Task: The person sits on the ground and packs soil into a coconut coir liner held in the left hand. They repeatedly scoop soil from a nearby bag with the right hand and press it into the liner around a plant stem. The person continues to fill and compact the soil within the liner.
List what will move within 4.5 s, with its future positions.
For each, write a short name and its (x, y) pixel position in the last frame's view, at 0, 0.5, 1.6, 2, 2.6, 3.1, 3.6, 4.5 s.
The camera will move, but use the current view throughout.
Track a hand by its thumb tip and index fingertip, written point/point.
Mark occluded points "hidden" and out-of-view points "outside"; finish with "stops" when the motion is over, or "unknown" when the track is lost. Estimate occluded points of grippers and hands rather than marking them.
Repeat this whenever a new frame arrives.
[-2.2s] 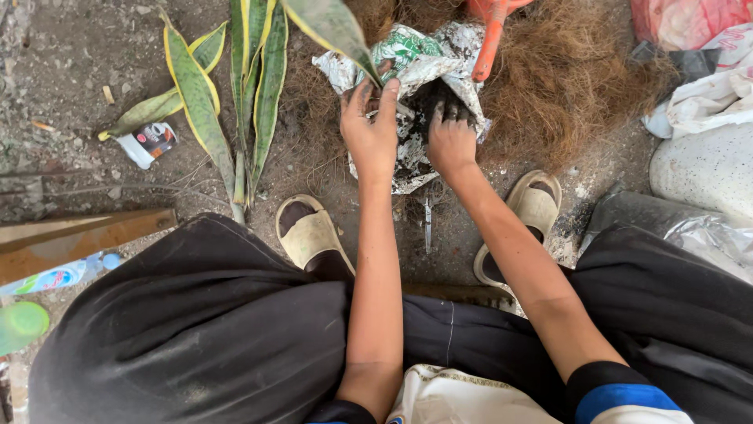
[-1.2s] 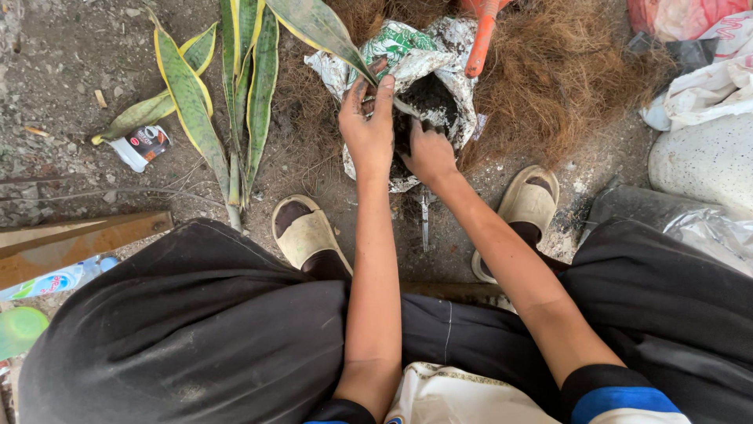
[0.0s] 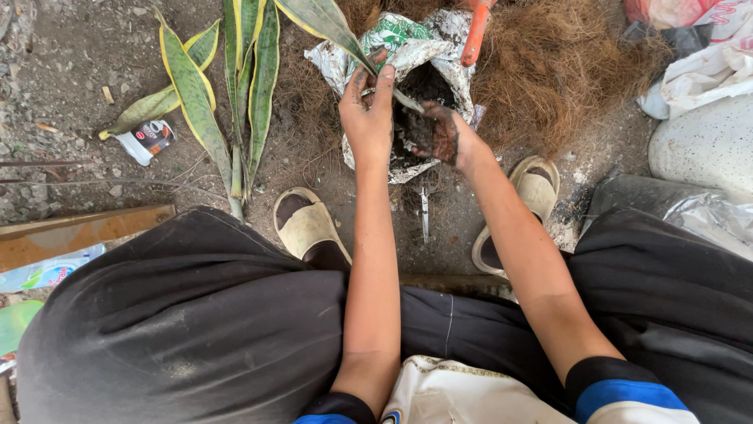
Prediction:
right hand: (425, 106)/(414, 107) (419, 92)/(411, 97) (419, 89)/(411, 100) (418, 86)/(402, 92) (423, 84)/(416, 107) (421, 87)/(408, 97) (414, 89)/(396, 96) (414, 87)/(401, 92)

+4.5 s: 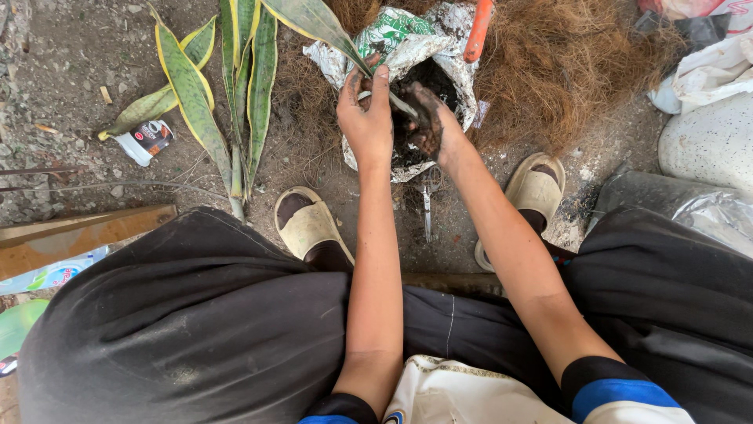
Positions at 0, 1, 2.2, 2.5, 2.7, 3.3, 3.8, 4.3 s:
snake plant cutting with soil-packed base: (348, 49) (365, 57) (396, 38) (393, 43) (388, 43) (398, 37) (411, 34) (423, 47)
left hand: (381, 71)/(377, 60) (405, 73)/(390, 85) (404, 75)/(409, 60) (399, 70)/(404, 51) (395, 71)/(400, 53) (362, 58)/(405, 60) (400, 65)/(405, 101) (381, 70)/(411, 101)
right hand: (416, 82)/(402, 87) (428, 76)/(415, 93) (433, 82)/(401, 95) (407, 120)/(402, 99) (406, 119)/(400, 101) (396, 95)/(393, 71) (418, 86)/(420, 66) (415, 85)/(421, 65)

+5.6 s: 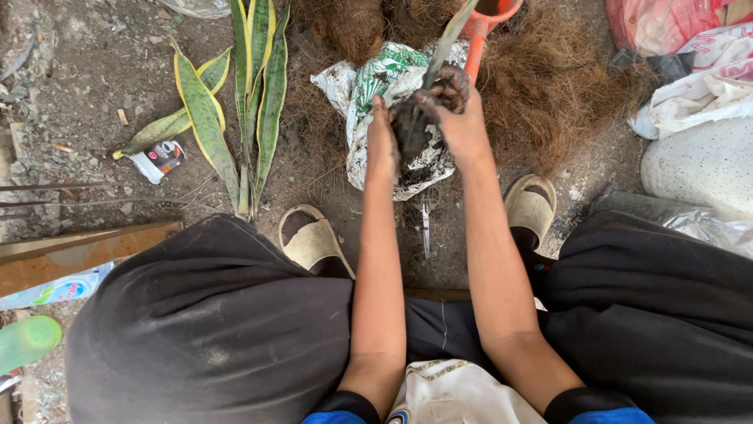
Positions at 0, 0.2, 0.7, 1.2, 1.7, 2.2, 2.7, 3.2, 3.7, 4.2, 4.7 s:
snake plant cutting with soil-packed base: (432, 73) (440, 79) (424, 78) (445, 77) (423, 79) (374, 85) (366, 86) (366, 85) (382, 87) (415, 77) (436, 79)
left hand: (375, 99)/(409, 120) (386, 96)/(422, 111) (397, 95)/(416, 125) (407, 101)/(430, 108) (403, 101)/(421, 119) (363, 97)/(389, 120) (354, 96)/(384, 113) (355, 98)/(381, 114) (367, 98)/(388, 120) (372, 121)/(378, 72) (367, 107)/(386, 91)
right hand: (417, 99)/(428, 84) (430, 100)/(438, 85) (417, 107)/(425, 86) (435, 95)/(437, 77) (417, 107)/(421, 85) (409, 124)/(406, 114) (398, 166)/(407, 132) (443, 104)/(423, 115) (440, 90)/(431, 97) (413, 95)/(396, 97) (423, 90)/(418, 89)

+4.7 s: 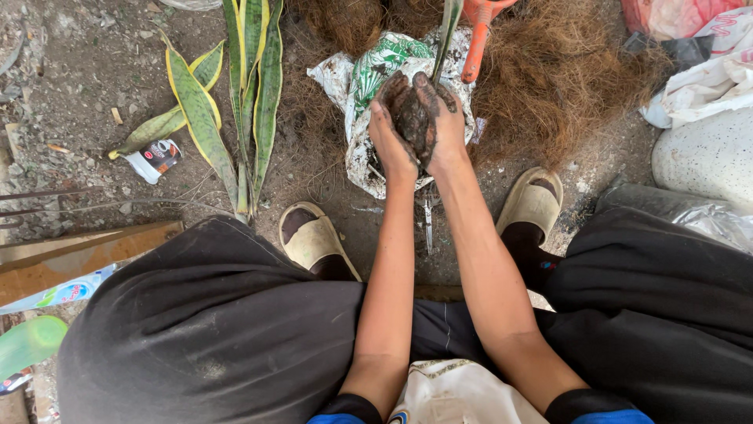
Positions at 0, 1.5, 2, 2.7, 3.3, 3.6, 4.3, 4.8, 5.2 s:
snake plant cutting with soil-packed base: (438, 68) (451, 58) (400, 67) (417, 67) (425, 60) (417, 66) (420, 63) (412, 59) (410, 69)
left hand: (366, 99)/(386, 82) (361, 108)/(379, 82) (349, 105)/(362, 98) (366, 103)/(371, 85) (349, 108)/(377, 86) (372, 103)/(370, 89) (370, 108)/(369, 81) (346, 91)/(384, 91) (370, 117)/(366, 93)
right hand: (425, 80)/(419, 79) (429, 70)/(417, 81) (383, 91)/(376, 109) (400, 82)/(395, 99) (411, 75)/(402, 91) (392, 91)/(386, 103) (400, 87)/(396, 96) (402, 87)/(388, 97) (390, 100)/(388, 111)

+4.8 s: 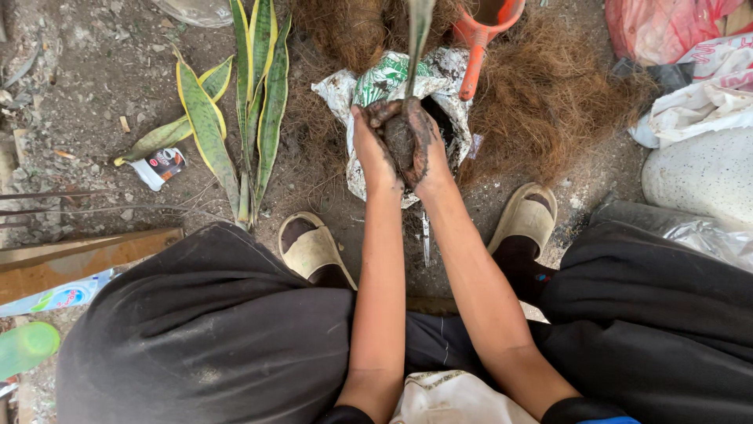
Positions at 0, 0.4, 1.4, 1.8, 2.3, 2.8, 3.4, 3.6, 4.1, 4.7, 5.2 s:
snake plant cutting with soil-packed base: (412, 78) (410, 87) (409, 82) (442, 82) (417, 72) (413, 79) (411, 83) (402, 76) (399, 84) (398, 83) (422, 81)
left hand: (348, 107)/(385, 107) (372, 130)/(368, 108) (356, 107)/(371, 103) (392, 118)/(387, 94) (361, 100)/(391, 104) (363, 107)/(364, 100) (363, 118)/(356, 100) (350, 106)/(381, 104) (358, 112)/(363, 98) (359, 115)/(357, 96) (377, 137)/(370, 95)
right hand: (402, 103)/(389, 112) (391, 116)/(389, 126) (395, 110)/(385, 120) (418, 101)/(411, 108) (414, 94)/(393, 99) (395, 108)/(388, 121) (392, 109)/(387, 126) (403, 100)/(387, 113) (394, 111)/(386, 117) (387, 109)/(383, 118) (405, 104)/(399, 111)

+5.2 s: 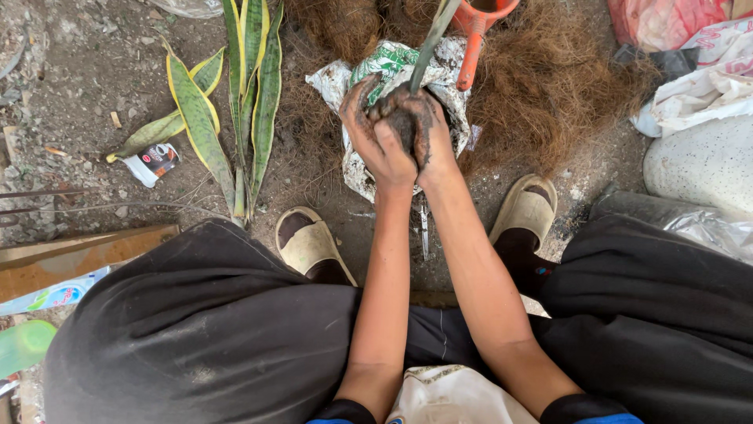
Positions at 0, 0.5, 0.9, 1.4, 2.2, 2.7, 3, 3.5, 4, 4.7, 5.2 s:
snake plant cutting with soil-packed base: (419, 71) (407, 69) (398, 77) (427, 71) (359, 69) (342, 74) (343, 76) stops
left hand: (373, 129)/(365, 86) (353, 105)/(372, 89) (350, 108)/(351, 93) (383, 103)/(378, 89) (364, 87)/(367, 82) (352, 90)/(352, 80) (351, 90)/(345, 93) (347, 91)/(343, 92) (345, 92)/(350, 78) (346, 95)/(350, 84) (349, 97)/(352, 91)
right hand: (402, 95)/(395, 102) (411, 86)/(391, 93) (388, 107)/(381, 115) (402, 97)/(396, 102) (424, 105)/(418, 90) (388, 153)/(404, 126) (392, 155)/(399, 135) (405, 140)/(404, 128) (438, 98)/(423, 124) (414, 131)/(421, 120) (416, 125)/(409, 108)

